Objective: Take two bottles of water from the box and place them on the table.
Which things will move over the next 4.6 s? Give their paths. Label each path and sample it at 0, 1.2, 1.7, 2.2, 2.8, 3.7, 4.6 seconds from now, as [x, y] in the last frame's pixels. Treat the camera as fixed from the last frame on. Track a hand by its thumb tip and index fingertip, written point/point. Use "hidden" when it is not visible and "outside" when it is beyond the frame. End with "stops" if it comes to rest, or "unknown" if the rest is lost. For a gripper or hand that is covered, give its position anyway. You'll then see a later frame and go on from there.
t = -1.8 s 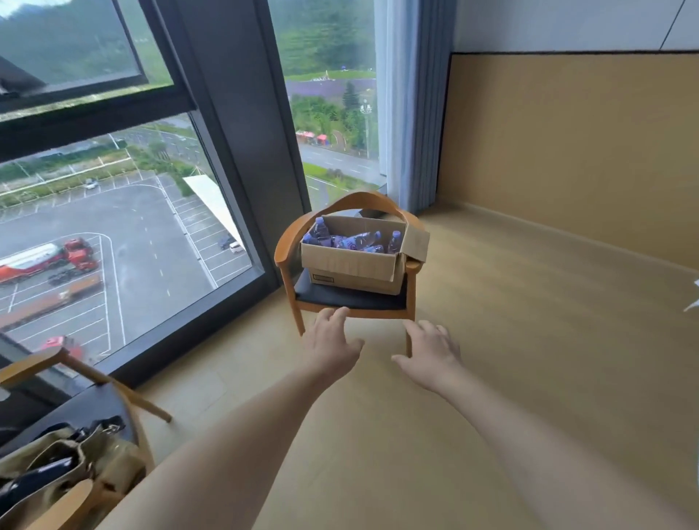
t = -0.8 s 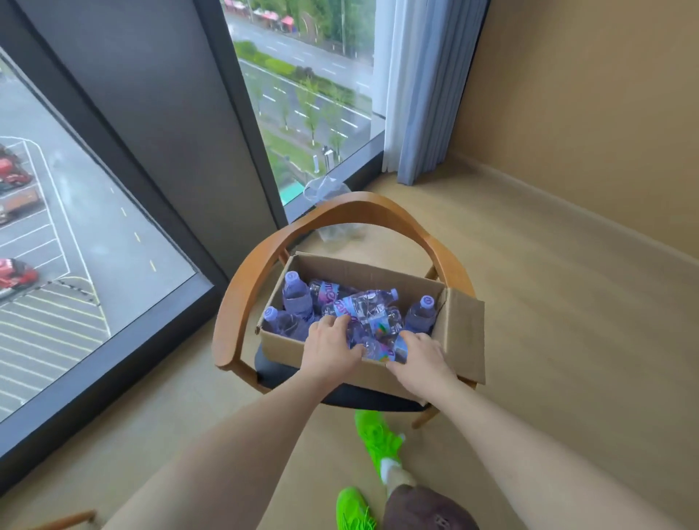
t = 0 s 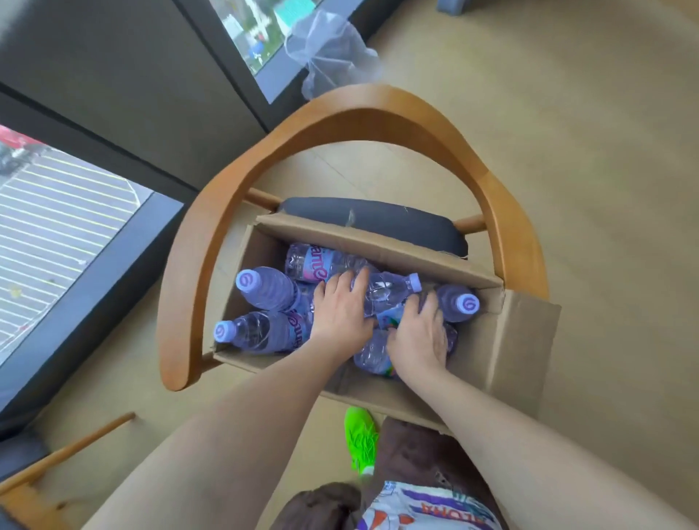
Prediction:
clear water bottle with purple cap: [377, 293] [324, 317] [287, 345] outside outside hidden hidden
clear water bottle with purple cap: [402, 316] [378, 318] [354, 317] outside hidden hidden hidden
left hand: [378, 319]/[363, 270] [344, 328]/[310, 311] [319, 351]/[270, 330] outside unknown
right hand: [392, 330]/[416, 297] [388, 335]/[391, 307] [339, 368]/[374, 322] outside unknown

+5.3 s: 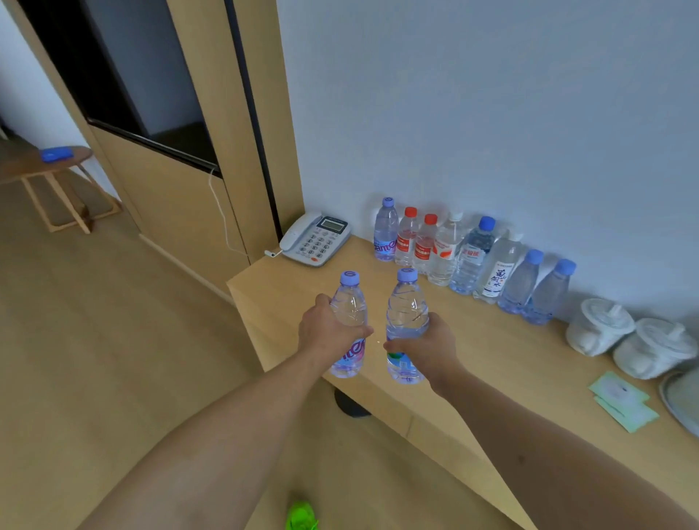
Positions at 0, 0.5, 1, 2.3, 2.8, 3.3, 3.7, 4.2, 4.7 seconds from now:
clear water bottle with purple cap: [347, 326] [337, 268] [355, 233] [360, 215] stops
clear water bottle with purple cap: [407, 327] [373, 275] [378, 248] [362, 233] [359, 229] [354, 225] stops
left hand: [375, 326]/[338, 308] [354, 270]/[330, 255] [368, 240]/[351, 224] [372, 207]/[358, 201] [365, 205]/[365, 202] stops
right hand: [385, 346]/[407, 325] [358, 290]/[377, 277] [365, 262]/[379, 245] [356, 241]/[370, 228] [353, 234]/[367, 228] [350, 232]/[362, 219] [347, 224]/[368, 220] [352, 229]/[361, 215] [355, 224]/[363, 212]

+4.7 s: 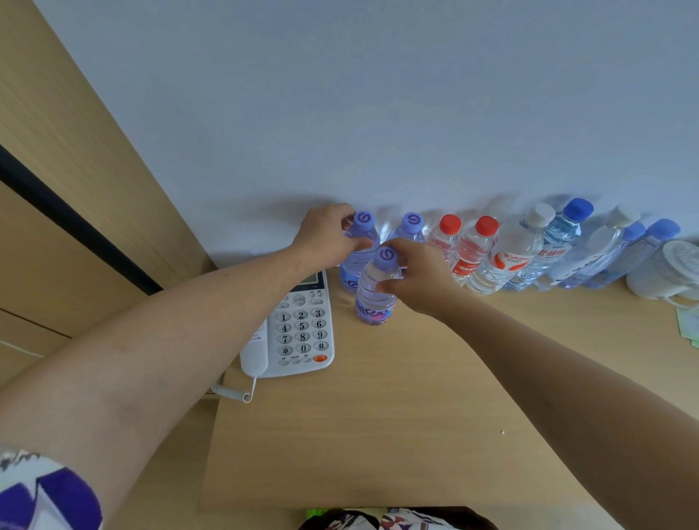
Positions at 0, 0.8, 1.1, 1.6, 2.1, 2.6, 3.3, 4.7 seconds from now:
clear water bottle with purple cap: [378, 286] [376, 292] [372, 291] [354, 293] [365, 289] [365, 289] hidden hidden
left hand: [369, 244]/[354, 230] [367, 241]/[362, 226] [366, 241]/[357, 226] [347, 238]/[338, 219] [369, 198]/[357, 168] outside unknown
right hand: [381, 285]/[378, 256] [365, 280]/[376, 256] [367, 274]/[374, 255] [351, 273]/[359, 256] [403, 282]/[425, 240] outside unknown

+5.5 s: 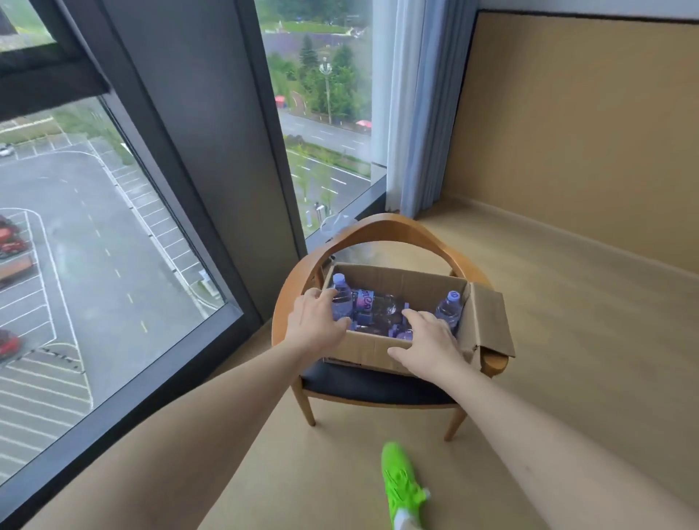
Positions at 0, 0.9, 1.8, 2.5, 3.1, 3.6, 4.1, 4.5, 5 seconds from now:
clear water bottle with purple cap: hidden [336, 306] [356, 298] [348, 294] [229, 298] hidden hidden hidden hidden
clear water bottle with purple cap: [342, 298] [339, 292] [362, 281] [370, 272] [267, 265] outside hidden hidden hidden
left hand: [349, 313]/[335, 289] [334, 319]/[330, 307] [362, 316]/[353, 306] [358, 308]/[345, 296] [243, 295]/[217, 291] unknown
right hand: [388, 344]/[406, 306] [335, 301]/[342, 283] [352, 290]/[365, 283] [362, 278]/[375, 265] [253, 275]/[263, 259] unknown

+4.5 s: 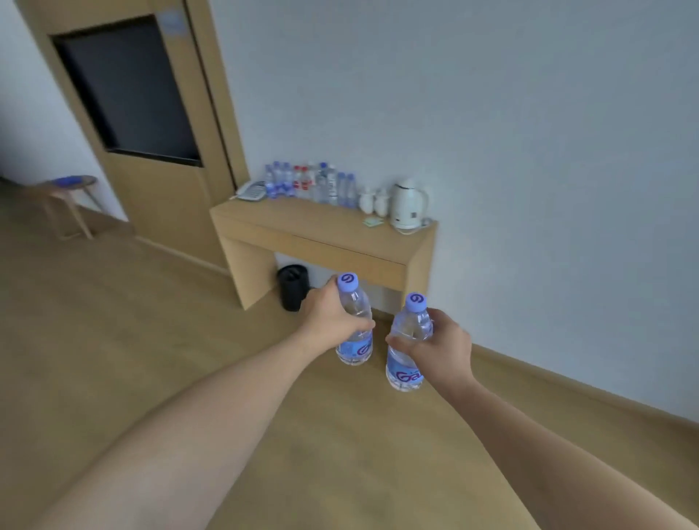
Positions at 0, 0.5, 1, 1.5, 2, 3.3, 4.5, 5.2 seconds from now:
clear water bottle with purple cap: [353, 319] [279, 235] [266, 200] [271, 182] [274, 176] [272, 172] [268, 166] hidden
clear water bottle with purple cap: [410, 342] [307, 240] [283, 195] [289, 174] [281, 171] [276, 165] [278, 166] hidden
left hand: [375, 324]/[356, 297] [296, 240]/[282, 227] [279, 204]/[272, 196] [279, 187]/[276, 180] [280, 185]/[280, 178] [276, 176]/[278, 171] [311, 179]/[321, 172] [308, 263]/[331, 261]
right hand: [390, 336]/[407, 319] [301, 246]/[316, 236] [281, 202]/[293, 197] [286, 182]/[298, 179] [282, 182]/[294, 180] [283, 176]/[288, 173] [308, 187]/[325, 182] [291, 277]/[300, 283]

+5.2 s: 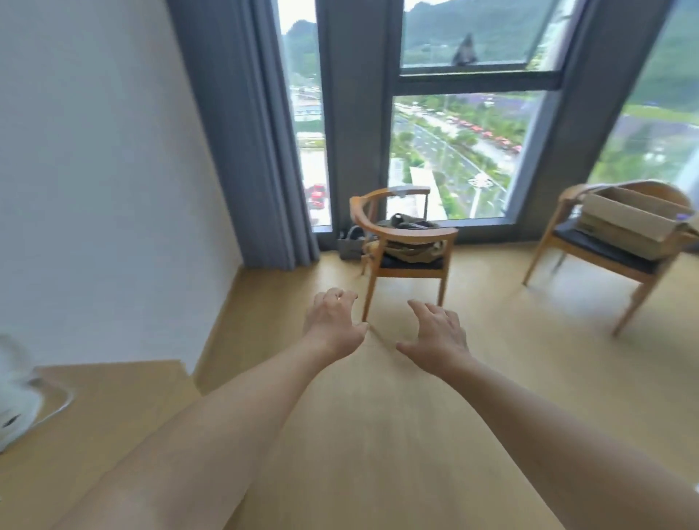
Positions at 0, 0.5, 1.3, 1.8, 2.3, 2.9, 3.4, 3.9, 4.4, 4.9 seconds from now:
clear water bottle with purple cap: hidden hidden hidden [623, 216] [623, 216] [623, 216] [626, 218] [622, 224] [629, 206] [621, 158]
clear water bottle with purple cap: hidden [671, 221] [671, 221] [671, 221] [671, 221] [671, 221] [668, 220] [664, 228] [665, 207] [652, 158]
left hand: [367, 321]/[354, 294] [510, 233]/[507, 212] [643, 189]/[639, 177] [632, 176]/[629, 170] [636, 174]/[635, 170] [631, 202]/[626, 200] [625, 219]/[629, 216] [618, 224]/[622, 222] [628, 210]/[623, 203] [630, 162]/[619, 157]
right hand: [394, 338]/[411, 296] [521, 256]/[548, 237] [648, 202]/[673, 190] [641, 187]/[660, 180] [649, 184]/[665, 184] [648, 217]/[655, 221] [657, 217]/[682, 222] [654, 227]/[673, 228] [655, 206]/[671, 207] [643, 158]/[656, 155]

